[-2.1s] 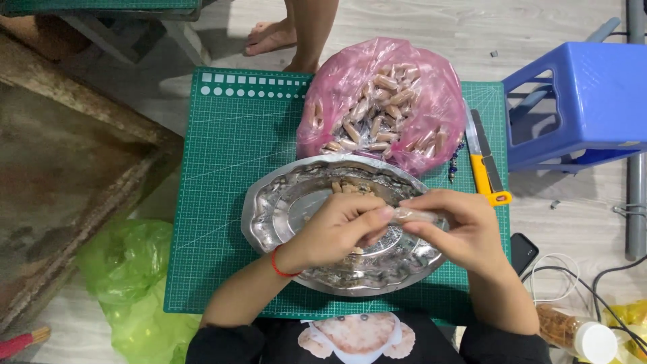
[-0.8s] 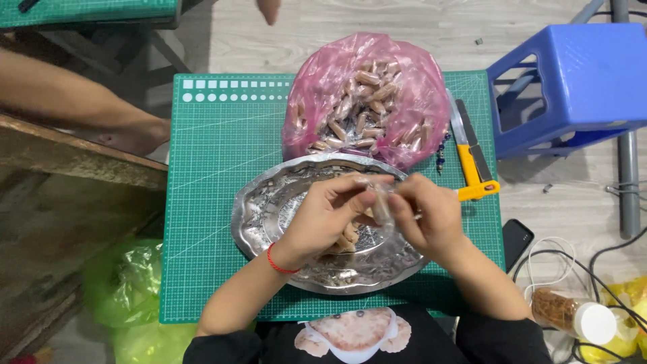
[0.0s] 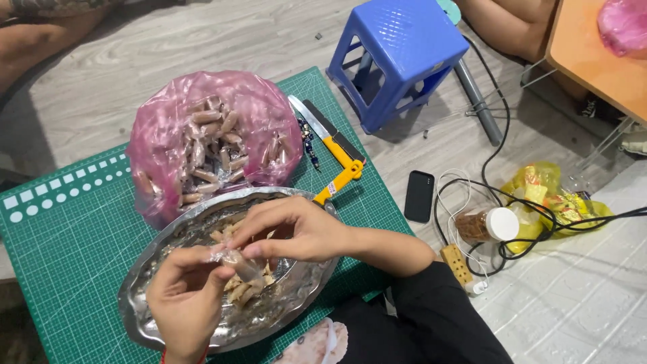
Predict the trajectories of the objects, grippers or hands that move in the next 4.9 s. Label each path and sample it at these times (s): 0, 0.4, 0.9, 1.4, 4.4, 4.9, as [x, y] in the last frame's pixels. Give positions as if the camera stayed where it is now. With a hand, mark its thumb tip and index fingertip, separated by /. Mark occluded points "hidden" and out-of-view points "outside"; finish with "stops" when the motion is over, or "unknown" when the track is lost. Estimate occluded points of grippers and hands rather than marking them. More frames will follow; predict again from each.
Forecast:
small tan candy roll: [241, 265] [221, 251] [232, 248] [231, 249] hidden hidden
left hand: [232, 271]/[217, 255] [220, 258]/[204, 258] [226, 267]/[215, 255] [226, 279]/[214, 249] unknown
right hand: [253, 256]/[234, 247] [243, 265]/[226, 247] [247, 267]/[240, 236] [242, 273]/[258, 255] [434, 253]/[436, 248] [429, 231]/[423, 234]

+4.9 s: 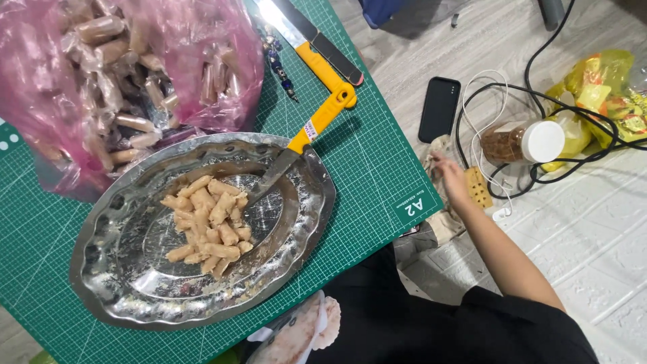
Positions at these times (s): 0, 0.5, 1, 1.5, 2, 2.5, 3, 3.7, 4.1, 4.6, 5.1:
small tan candy roll: hidden hidden hidden hidden [332, 184] [153, 315] [120, 348] [97, 334] [104, 305] [81, 324] [56, 340]
right hand: [437, 166]/[430, 169] [473, 152]/[467, 153] [476, 98]/[466, 105] [462, 134]/[454, 142] [332, 206]/[320, 173] [215, 299]/[175, 279] [147, 339]/[126, 330] [144, 313]/[124, 299] [145, 284]/[145, 254] [126, 334]/[124, 297] [135, 345]/[144, 343]

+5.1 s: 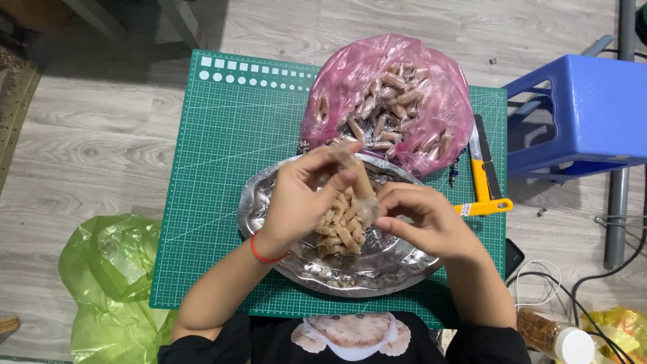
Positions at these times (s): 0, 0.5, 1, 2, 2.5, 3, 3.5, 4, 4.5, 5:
yellow-handled knife with sticker: [461, 210] [461, 210] [461, 210] [461, 210] [461, 210] [461, 210] [461, 210] [461, 210] [444, 206] [401, 234]
small tan candy roll: [362, 185] [382, 198] [383, 190] [384, 189] [381, 184] [382, 194] [347, 216] hidden hidden hidden
clear plastic candy wrapper: hidden hidden hidden [371, 204] [367, 200] [360, 193] [346, 213] [129, 272] [142, 306] hidden
left hand: [361, 174]/[364, 166] [376, 198]/[377, 180] [370, 182]/[375, 180] [360, 181]/[367, 191] [359, 179]/[366, 188] [345, 176]/[347, 183] [341, 197]/[336, 190] [111, 293]/[108, 294] [131, 300]/[137, 297] [165, 302]/[162, 300]
right hand: [374, 221]/[375, 224] [380, 213]/[379, 202] [387, 182]/[386, 170] [391, 187]/[390, 179] [390, 180]/[391, 177] [394, 192]/[393, 191] [361, 217]/[365, 219] [571, 189]/[546, 168] [501, 188]/[501, 194] [471, 235]/[466, 256]

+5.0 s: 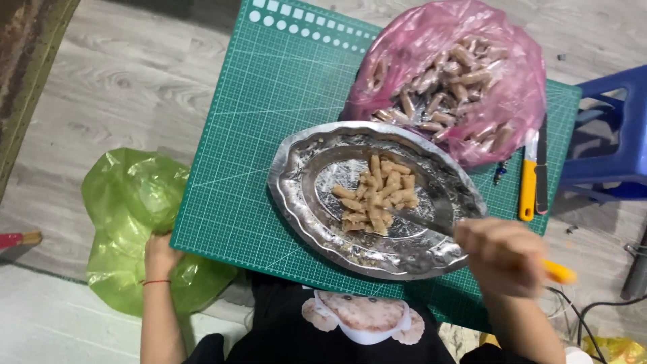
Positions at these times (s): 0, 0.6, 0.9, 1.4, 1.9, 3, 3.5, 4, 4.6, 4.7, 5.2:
yellow-handled knife with sticker: [460, 235] [509, 207] [531, 226] [535, 230] [546, 243] [539, 217] stops
oval silver tray: [377, 200] [377, 200] [377, 200] [377, 200] [377, 200] [383, 226] [386, 222] [393, 223] stops
small tan candy roll: hidden hidden hidden hidden hidden [426, 84] [407, 78] [260, 169] [432, 225] [433, 219] [425, 204]
left hand: [179, 246]/[176, 243] [139, 254]/[138, 253] [222, 232]/[217, 221] [426, 140]/[432, 137] [436, 106]/[440, 106] [397, 117]/[405, 105] [408, 88]/[413, 74] [269, 178]/[272, 151] [429, 259]/[415, 221] [436, 257]/[416, 220] [409, 200]/[411, 189]
right hand: [536, 251]/[517, 270] [528, 195]/[525, 221] [550, 213]/[535, 237] [553, 216]/[542, 237] [581, 226]/[560, 252] [488, 261]/[469, 271] [495, 253]/[473, 247] [532, 239]/[519, 246] [432, 238]/[426, 236] [438, 231]/[433, 237] [446, 203]/[450, 206]

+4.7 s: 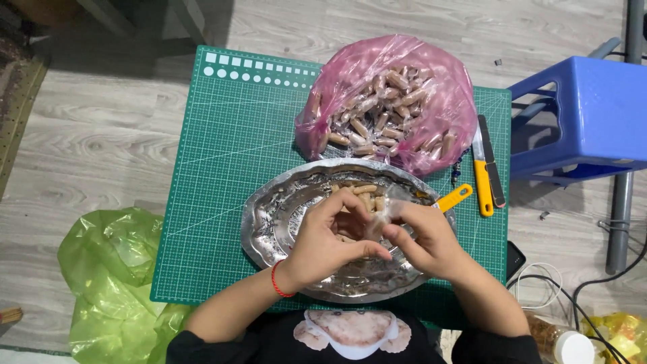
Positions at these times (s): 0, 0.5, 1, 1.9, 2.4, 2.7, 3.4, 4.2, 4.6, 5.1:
yellow-handled knife with sticker: [442, 205] [442, 205] [442, 205] [442, 205] [442, 205] [442, 205] [442, 205] [442, 205] [425, 217] [465, 235]
small tan candy roll: [380, 217] [375, 205] [399, 201] [378, 219] [371, 210] [372, 204] [366, 201] [367, 210] [342, 203] [345, 207]
clear plastic candy wrapper: hidden hidden hidden hidden hidden hidden [342, 188] [369, 199] [331, 217] [335, 221]
left hand: [389, 252]/[367, 221] [360, 204]/[363, 195] [345, 200]/[334, 212] [355, 208]/[362, 204] [375, 230]/[370, 202] [363, 207]/[358, 204] [357, 208]/[352, 198] [354, 202]/[359, 205] [322, 218]/[331, 213] [333, 215]/[336, 217]
right hand: [385, 227]/[384, 234] [391, 201]/[395, 203] [387, 214]/[389, 203] [386, 231]/[393, 215] [388, 206]/[375, 201] [382, 210]/[378, 198] [384, 218]/[382, 217] [396, 192]/[386, 186] [451, 197]/[459, 183] [507, 232]/[507, 226]

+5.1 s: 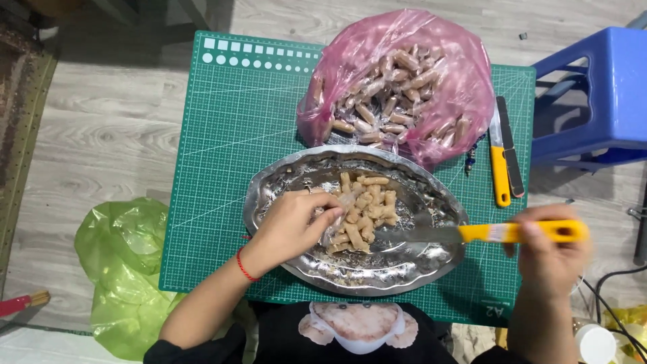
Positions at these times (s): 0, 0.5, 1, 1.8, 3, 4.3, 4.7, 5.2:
yellow-handled knife with sticker: [477, 233] [443, 214] [454, 225] [444, 196] [439, 218] stops
small tan candy roll: [349, 201] [368, 199] [365, 200] hidden hidden hidden hidden hidden
small tan candy roll: hidden hidden hidden hidden hidden hidden [373, 236] [415, 219]
clear plastic candy wrapper: [338, 216] [358, 208] [357, 208] [140, 268] hidden hidden hidden hidden
left hand: [335, 210]/[340, 212] [351, 212]/[356, 214] [348, 211]/[355, 213] [127, 258]/[129, 259] [135, 271]/[113, 276] outside/[24, 301] [362, 270]/[356, 214] [386, 218]/[389, 235]
right hand: [526, 227]/[526, 220] [489, 208]/[493, 207] [511, 213]/[507, 214] [493, 186]/[495, 187] [522, 176]/[529, 157] [367, 96]/[377, 99] [386, 235]/[377, 228] [446, 220]/[456, 208]

